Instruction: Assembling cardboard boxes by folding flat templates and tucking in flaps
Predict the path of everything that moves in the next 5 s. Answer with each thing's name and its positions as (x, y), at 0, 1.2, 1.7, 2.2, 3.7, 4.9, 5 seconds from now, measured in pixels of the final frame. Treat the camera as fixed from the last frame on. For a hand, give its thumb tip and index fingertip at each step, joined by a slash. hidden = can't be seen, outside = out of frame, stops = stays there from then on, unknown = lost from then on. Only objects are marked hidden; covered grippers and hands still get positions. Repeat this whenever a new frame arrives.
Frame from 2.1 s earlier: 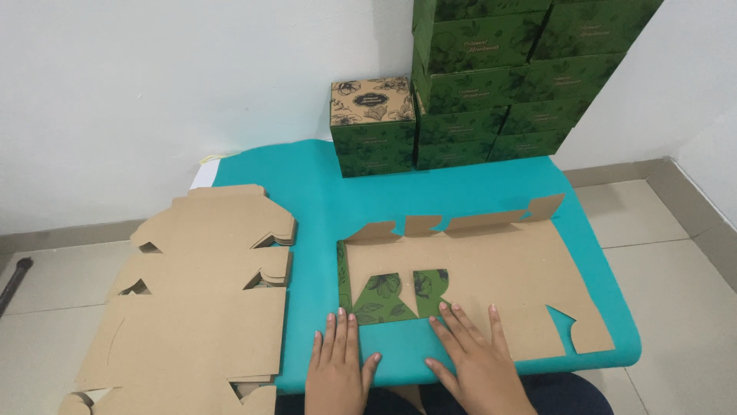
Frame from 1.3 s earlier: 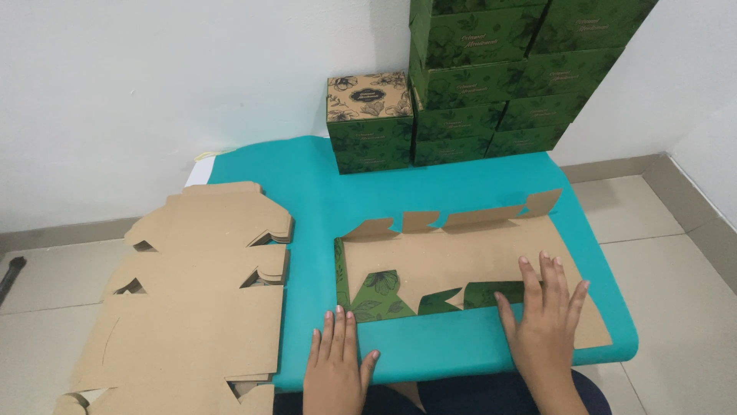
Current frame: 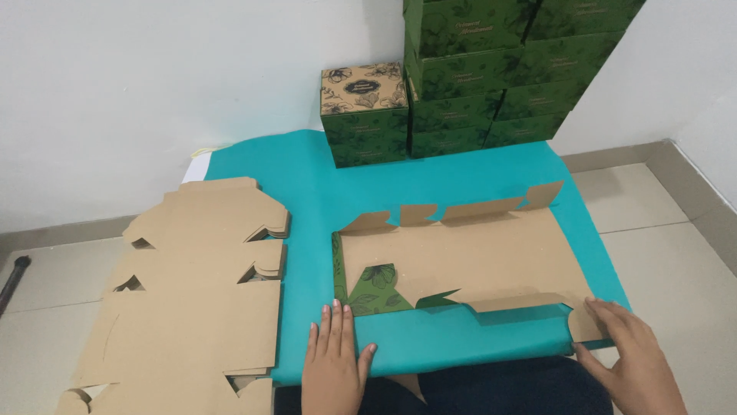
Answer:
green and brown floral cardboard box: (458, 263) (461, 257) (459, 254) (420, 228) (404, 180) (398, 183) (397, 183)
left hand: (375, 345)/(344, 311) (374, 345)/(344, 308) (373, 339)/(343, 300) (390, 290)/(359, 248) (421, 205)/(419, 194) stops
right hand: (576, 356)/(590, 308) (607, 324)/(590, 305) (572, 330)/(558, 281) (498, 266)/(497, 257) (458, 197)/(458, 190) (447, 196)/(453, 203) (446, 196)/(456, 205)

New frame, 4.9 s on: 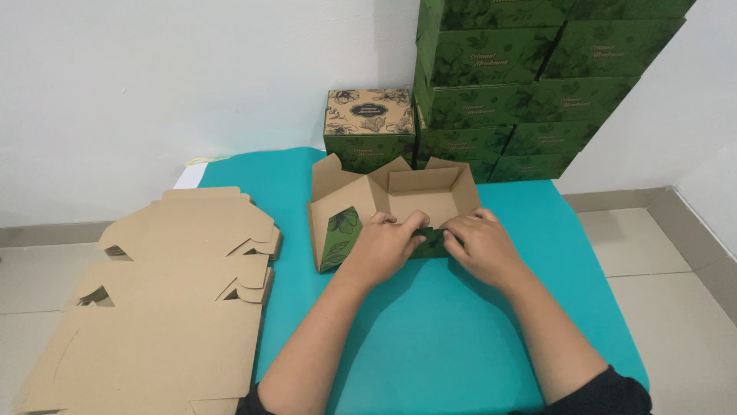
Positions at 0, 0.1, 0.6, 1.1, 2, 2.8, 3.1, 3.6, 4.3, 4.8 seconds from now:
green and brown floral cardboard box: (396, 214) (396, 215) (395, 214) (399, 214) (397, 213) (395, 213) (424, 233) (468, 262) (474, 222) (460, 216)
left hand: (422, 239)/(419, 229) (422, 240)/(419, 230) (420, 234)/(416, 221) (422, 229)/(419, 226) (431, 234)/(432, 231) (430, 243)/(430, 240) (425, 246)/(428, 249) (384, 226)/(396, 237) (435, 252)/(433, 228) (414, 244)/(407, 239)
right hand: (446, 232)/(452, 240) (446, 233)/(455, 243) (447, 232)/(458, 245) (447, 231)/(451, 242) (446, 233)/(459, 246) (497, 204)/(472, 206) (502, 206)/(484, 185) (492, 234)/(490, 243) (462, 228)/(460, 225) (457, 236)/(449, 227)

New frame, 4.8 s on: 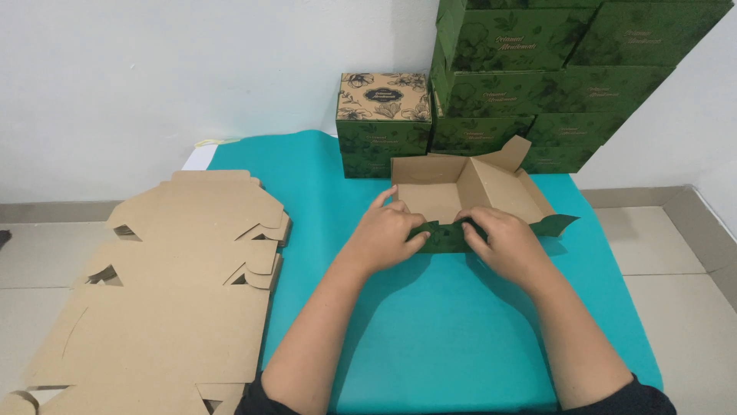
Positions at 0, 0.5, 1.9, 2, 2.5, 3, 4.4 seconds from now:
green and brown floral cardboard box: (472, 207) (468, 207) (466, 206) (466, 206) (467, 206) (467, 204) (455, 236)
left hand: (423, 235)/(417, 229) (425, 237)/(422, 228) (419, 238)/(408, 229) (423, 239)/(412, 230) (424, 230)/(421, 229) (436, 232)/(429, 221) (408, 223)/(404, 215)
right hand: (469, 228)/(461, 219) (454, 226)/(448, 216) (442, 233)/(443, 232) (444, 232)/(442, 230) (449, 231)/(446, 231) (443, 233)/(444, 235) (549, 176)/(526, 186)

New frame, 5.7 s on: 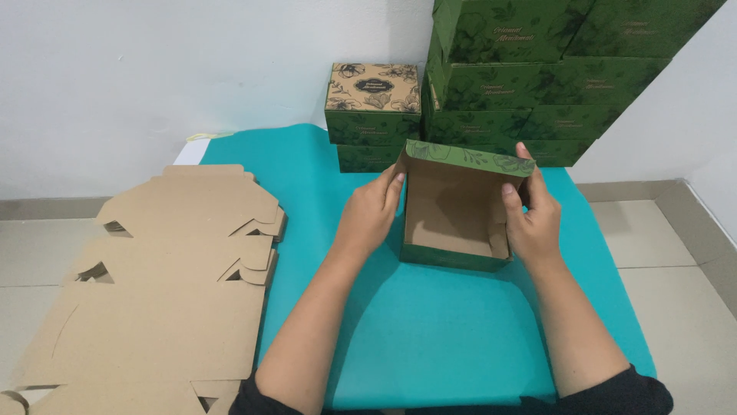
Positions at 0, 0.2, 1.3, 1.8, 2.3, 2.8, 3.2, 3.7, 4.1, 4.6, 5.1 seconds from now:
green and brown floral cardboard box: (458, 211) (457, 210) (459, 216) (461, 213) (461, 217) (464, 214) (462, 213) (462, 219) (460, 220) (460, 221) (385, 105)
left hand: (401, 179)/(401, 163) (405, 182)/(401, 164) (398, 198)/(408, 156) (399, 198)/(411, 154) (400, 198)/(414, 157) (410, 201)/(409, 155) (434, 251)/(423, 180) (427, 231)/(420, 184) (423, 240)/(406, 180) (421, 258)/(408, 197) (340, 154)/(314, 119)
right hand: (509, 188)/(521, 148) (509, 189)/(519, 151) (530, 185)/(522, 149) (516, 203)/(529, 160) (538, 191)/(518, 181) (515, 204)/(508, 169) (512, 245)/(495, 183) (512, 233)/(504, 199) (500, 249)/(509, 181) (502, 280)/(514, 199) (435, 163)/(442, 137)

